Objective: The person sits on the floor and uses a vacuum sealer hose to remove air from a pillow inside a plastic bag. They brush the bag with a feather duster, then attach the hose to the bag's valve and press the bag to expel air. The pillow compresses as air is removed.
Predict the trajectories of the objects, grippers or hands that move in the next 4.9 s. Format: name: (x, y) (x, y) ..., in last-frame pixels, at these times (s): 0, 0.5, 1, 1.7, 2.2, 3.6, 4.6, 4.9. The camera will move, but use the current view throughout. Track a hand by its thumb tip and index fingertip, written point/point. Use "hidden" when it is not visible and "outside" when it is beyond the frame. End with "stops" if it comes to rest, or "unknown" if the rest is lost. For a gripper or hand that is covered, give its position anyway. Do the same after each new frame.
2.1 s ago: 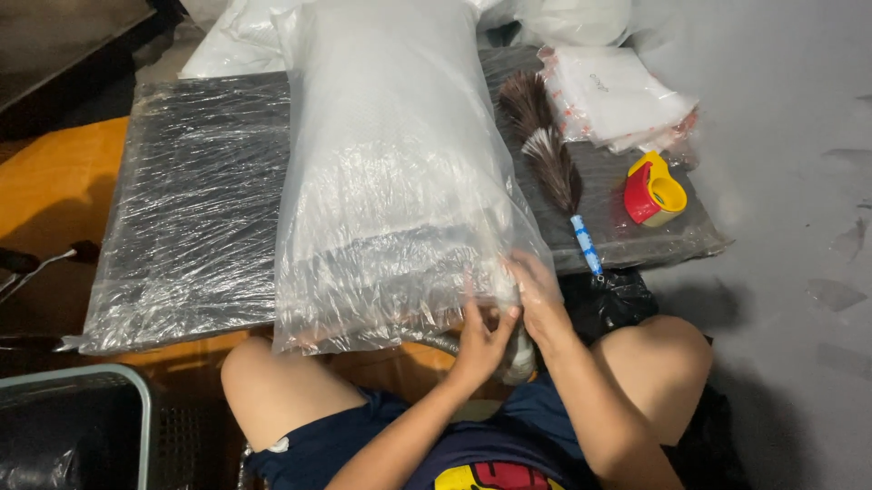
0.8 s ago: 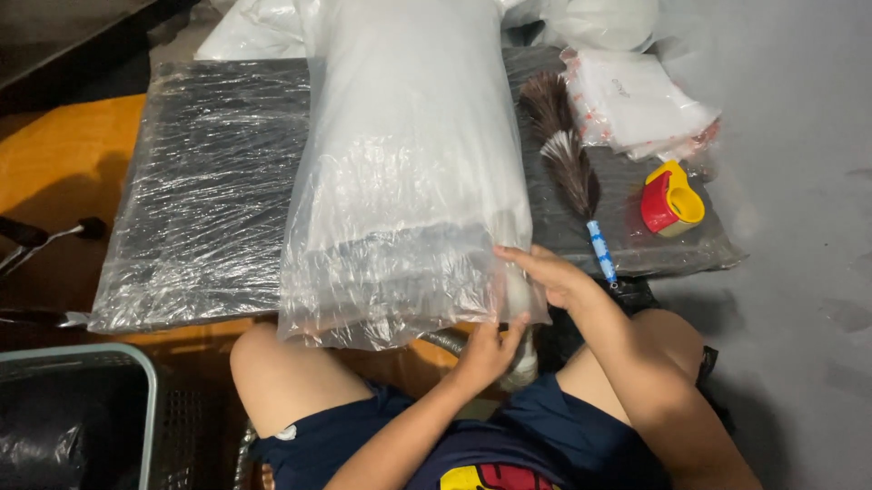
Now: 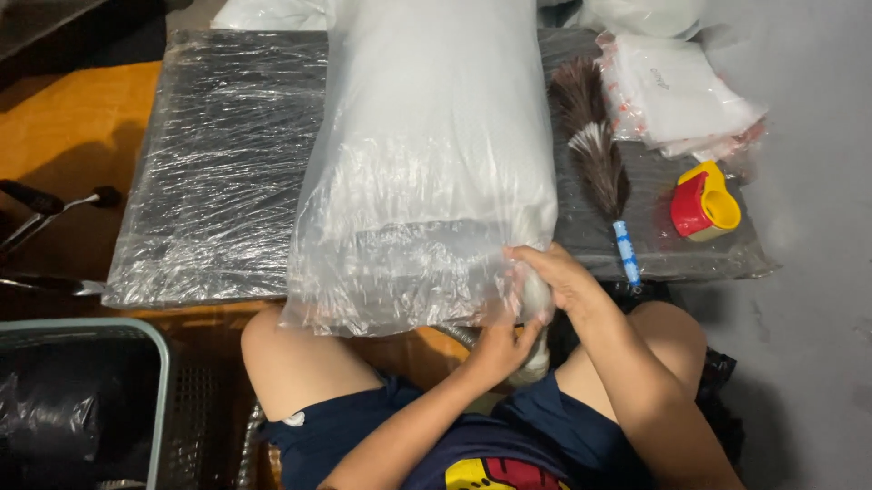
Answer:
grey vacuum hose with nozzle: (535, 359) (539, 344) (533, 346) (525, 339) (525, 340) (521, 338) (503, 339) (498, 343)
left hand: (550, 311)/(528, 279) (493, 337)/(478, 276) (491, 310)/(500, 278) (366, 266)/(308, 263) (401, 264)/(395, 268) (458, 264)/(449, 255) (460, 281)/(455, 277) (459, 302)/(440, 274)
right hand: (501, 253)/(510, 247) (504, 251)/(510, 246) (495, 248)/(501, 245) (484, 254)/(510, 230) (486, 258)/(507, 236) (454, 258)/(475, 231) (402, 277)/(437, 247) (397, 275)/(433, 243)

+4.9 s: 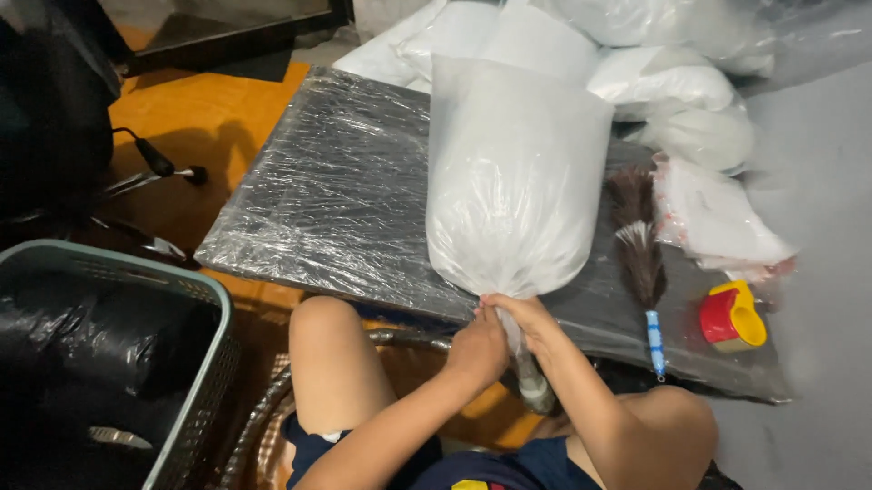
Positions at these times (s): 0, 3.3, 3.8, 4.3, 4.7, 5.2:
white pillow in clear plastic bag: (515, 180) hidden hidden hidden (528, 194) (528, 176)
left hand: (503, 341)/(490, 311) outside outside (259, 367)/(241, 386) (499, 200)/(453, 174) (502, 189)/(456, 166)

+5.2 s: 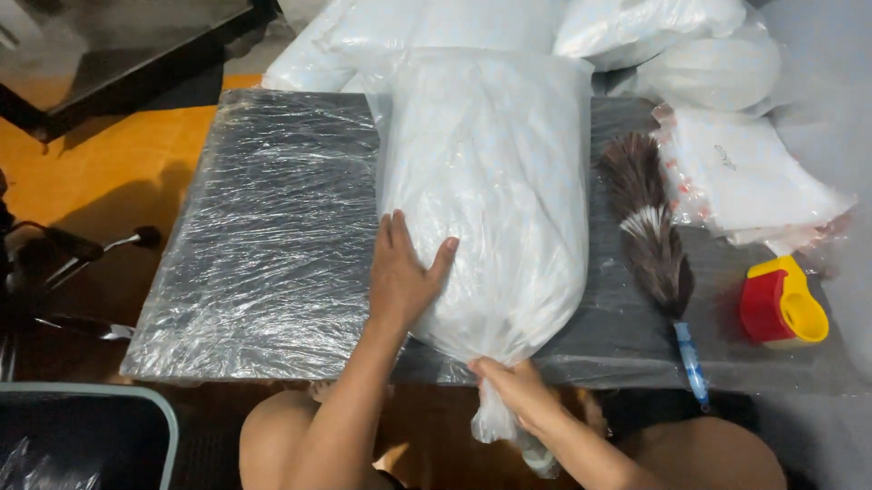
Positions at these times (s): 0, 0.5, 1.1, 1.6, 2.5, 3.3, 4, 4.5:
left hand: (452, 241)/(394, 212) (453, 245)/(398, 217) (456, 249)/(401, 221) (457, 251)/(404, 223) (459, 252)/(409, 226) stops
right hand: (474, 363)/(474, 358) (476, 368)/(480, 367) (476, 377)/(475, 384) (479, 377)/(487, 388) (479, 377)/(484, 387) (477, 377)/(483, 382) (477, 379)/(484, 386) (477, 380)/(484, 390)

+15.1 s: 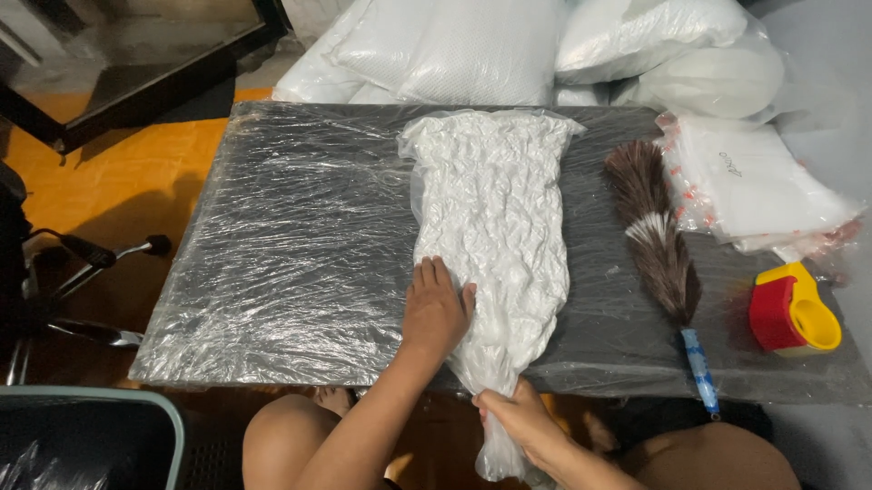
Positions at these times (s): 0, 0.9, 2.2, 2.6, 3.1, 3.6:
left hand: (470, 284)/(436, 258) (471, 285)/(436, 258) (466, 272)/(427, 276) (467, 281)/(434, 280) (471, 268)/(434, 234) (526, 201)/(491, 170)
right hand: (480, 399)/(484, 408) (480, 399)/(486, 410) (487, 395)/(492, 398) (484, 399)/(489, 406) (483, 399)/(488, 405) (481, 399)/(478, 392)

